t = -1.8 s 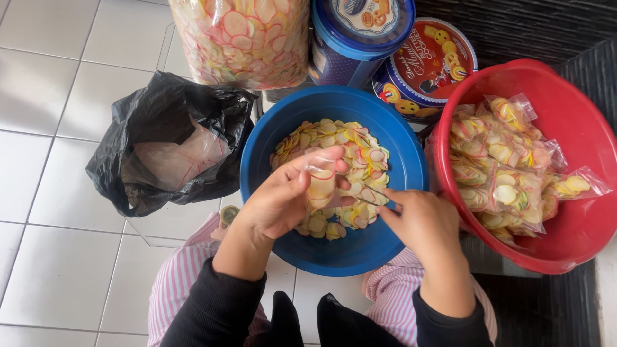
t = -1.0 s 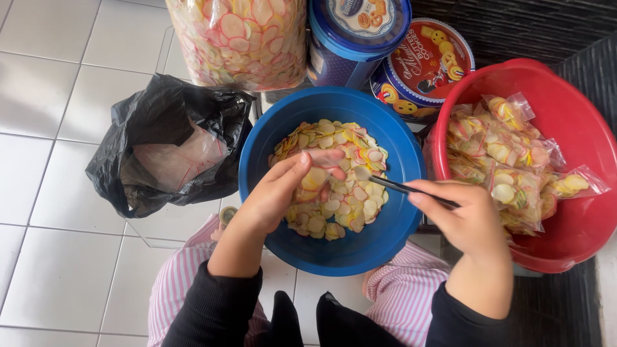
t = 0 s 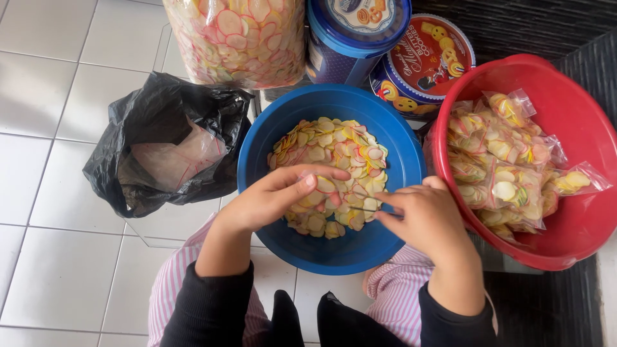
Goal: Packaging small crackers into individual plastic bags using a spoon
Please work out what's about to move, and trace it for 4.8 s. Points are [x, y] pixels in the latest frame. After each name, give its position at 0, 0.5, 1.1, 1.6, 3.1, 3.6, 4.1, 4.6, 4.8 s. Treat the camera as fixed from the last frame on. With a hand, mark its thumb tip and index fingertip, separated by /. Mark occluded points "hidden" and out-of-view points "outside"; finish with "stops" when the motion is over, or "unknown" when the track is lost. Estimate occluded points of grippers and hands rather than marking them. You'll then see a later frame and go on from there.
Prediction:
small metal tongs: [378, 204] [377, 204] [384, 219] [416, 184] [407, 198] [491, 178] [442, 186] [367, 188] [373, 182]
small clear plastic bag: [318, 191] [317, 192] [338, 222] [327, 198] [361, 194] hidden hidden hidden hidden
small clear plastic bag: hidden hidden hidden hidden hidden [323, 181] [316, 184] [344, 188] [344, 183]
left hand: [317, 177]/[346, 174] [321, 172]/[346, 177] [351, 206]/[367, 208] [334, 186]/[357, 177] [340, 195]/[341, 171] [308, 200]/[308, 182] [307, 198]/[298, 180] [347, 204]/[344, 193] [348, 191]/[342, 189]
right hand: [378, 215]/[377, 200] [382, 209]/[376, 203] [375, 222]/[366, 211] [429, 193]/[404, 181] [385, 195]/[383, 189] [484, 178]/[493, 176] [442, 186]/[439, 171] [365, 192]/[361, 182] [370, 186]/[368, 182]

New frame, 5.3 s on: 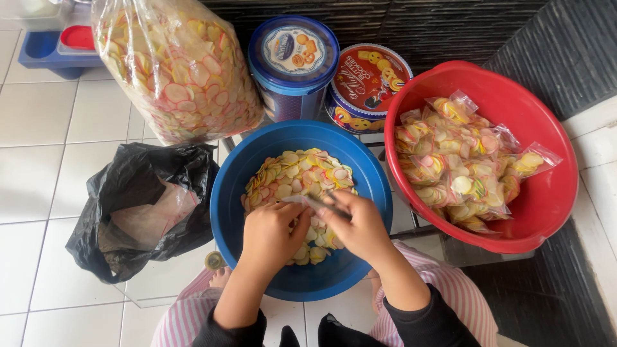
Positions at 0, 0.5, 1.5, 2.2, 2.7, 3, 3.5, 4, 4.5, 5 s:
small metal tongs: [329, 205] [345, 193] [328, 179] [346, 199] [353, 187] [357, 182] [346, 201] [363, 197] [365, 198] [355, 211]
small clear plastic bag: [301, 204] [315, 204] [265, 199] [282, 202] [266, 196] [270, 197] [288, 205] [281, 203] [286, 204] [302, 215]
left hand: [308, 210]/[303, 218] [337, 231]/[313, 177] [288, 206]/[265, 163] [297, 211]/[287, 176] [287, 201]/[267, 169] [289, 203]/[271, 170] [305, 215]/[293, 178] [302, 212]/[288, 176] [299, 213]/[288, 177] [313, 228]/[312, 196]
right hand: [322, 212]/[324, 215] [327, 208]/[329, 214] [340, 192]/[339, 186] [351, 207]/[345, 191] [349, 193]/[357, 182] [358, 188]/[361, 181] [355, 206]/[351, 194] [353, 203]/[360, 191] [373, 201]/[368, 190] [361, 209]/[356, 203]

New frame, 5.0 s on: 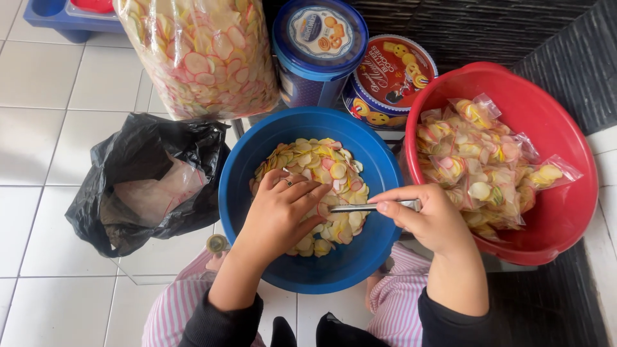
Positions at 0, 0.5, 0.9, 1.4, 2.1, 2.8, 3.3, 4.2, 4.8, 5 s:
small metal tongs: [371, 206] [368, 194] [359, 192] [376, 179] [353, 198] [346, 195] [380, 176] [371, 186] [338, 193] [356, 181]
small clear plastic bag: [316, 205] [309, 196] [288, 184] [292, 175] [305, 196] [284, 171] [294, 182] [302, 185] [290, 176] [291, 178]
left hand: [326, 219]/[329, 187] [323, 209]/[319, 172] [279, 182]/[285, 148] [308, 190]/[292, 151] [331, 206]/[324, 164] [297, 184]/[283, 148] [315, 196]/[299, 155] [323, 202]/[313, 161] [299, 190]/[288, 154] [308, 194]/[293, 154]
right hand: [378, 205]/[373, 198] [373, 204]/[371, 187] [357, 201]/[359, 187] [378, 183]/[375, 174] [349, 202]/[346, 189] [340, 201]/[345, 187] [378, 177]/[378, 169] [380, 193]/[377, 175] [335, 197]/[336, 185] [350, 185]/[348, 176]

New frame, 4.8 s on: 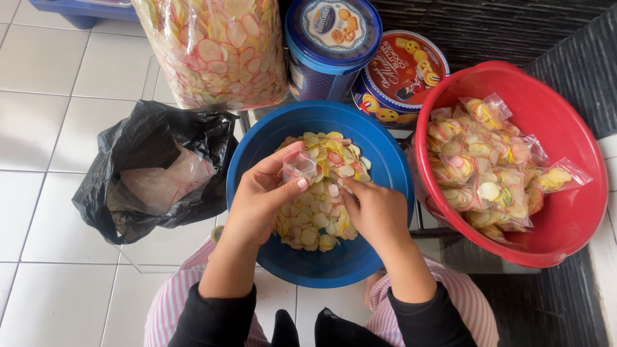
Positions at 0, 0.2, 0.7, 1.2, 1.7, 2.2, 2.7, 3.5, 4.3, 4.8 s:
small metal tongs: [345, 188] [364, 176] [372, 187] [341, 214] [365, 221] [370, 187] [380, 207] [369, 217] [365, 199] [385, 198]
small clear plastic bag: [299, 169] [300, 170] [315, 185] [285, 168] [297, 176] [317, 190] [292, 178] [304, 170] [314, 189] [302, 178]
left hand: [308, 183]/[298, 146] [316, 187]/[302, 146] [334, 199]/[327, 157] [307, 180]/[292, 139] [321, 189]/[306, 152] [336, 205]/[330, 164] [286, 183]/[294, 143] [310, 186]/[307, 150] [337, 207]/[329, 170] [321, 189]/[311, 160]
right hand: [342, 192]/[343, 180] [358, 180]/[357, 172] [375, 190]/[373, 179] [342, 218]/[339, 209] [371, 225]/[360, 217] [377, 191]/[373, 181] [383, 211]/[382, 207] [369, 217]/[366, 218] [369, 205]/[364, 194] [397, 208]/[391, 193]

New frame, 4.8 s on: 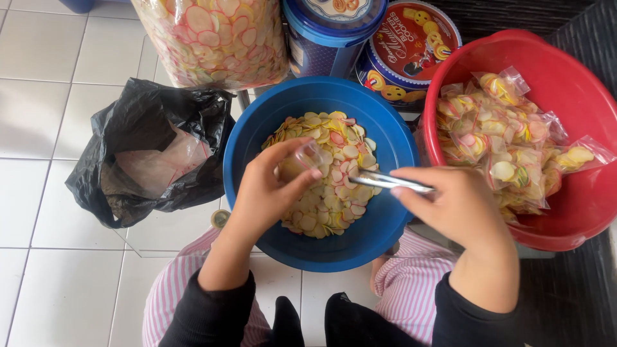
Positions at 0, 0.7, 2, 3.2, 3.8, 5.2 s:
small metal tongs: [390, 182] [369, 192] [380, 174] [350, 191] [352, 185] [327, 180]
small clear plastic bag: [302, 161] [295, 168] [289, 185] [283, 207] [291, 201] [304, 201]
left hand: [323, 173]/[312, 143] [279, 148]/[315, 154] [304, 199]/[313, 184] [298, 246]/[307, 206] [309, 233]/[314, 199] [284, 174]/[325, 168]
right hand: [403, 192]/[396, 177] [373, 195]/[368, 186] [389, 188]/[383, 166] [360, 197]/[350, 181] [365, 195]/[352, 175] [307, 216]/[319, 173]

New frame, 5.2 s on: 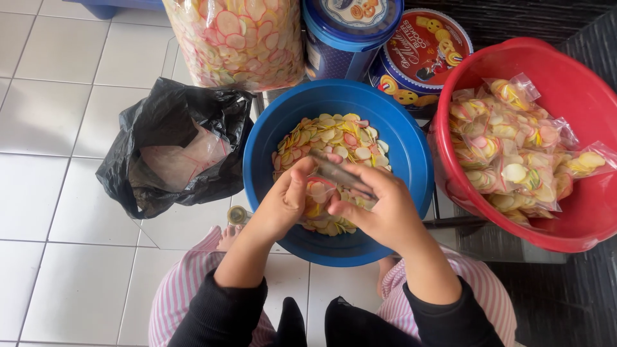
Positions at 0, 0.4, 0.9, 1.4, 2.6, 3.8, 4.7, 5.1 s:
small metal tongs: [342, 175] [388, 171] [390, 178] [465, 149] [304, 213] [367, 165] [376, 147] [349, 192]
small clear plastic bag: [319, 195] [349, 182] [357, 180] hidden hidden hidden hidden hidden
small clear plastic bag: hidden hidden hidden hidden hidden [370, 150] [342, 175] [296, 152]
left hand: [302, 168]/[339, 165] [338, 172]/[335, 162] [347, 172]/[344, 164] [265, 144]/[272, 141] [185, 146]/[183, 139] [362, 170]/[365, 182] [355, 189]/[348, 144] [306, 155]/[297, 124]
right hand: [322, 209]/[334, 169] [370, 171]/[373, 178] [382, 172]/[381, 171] [471, 155]/[474, 144] [324, 209]/[311, 204] [352, 180]/[364, 170] [362, 166]/[356, 168] [358, 196]/[358, 192]

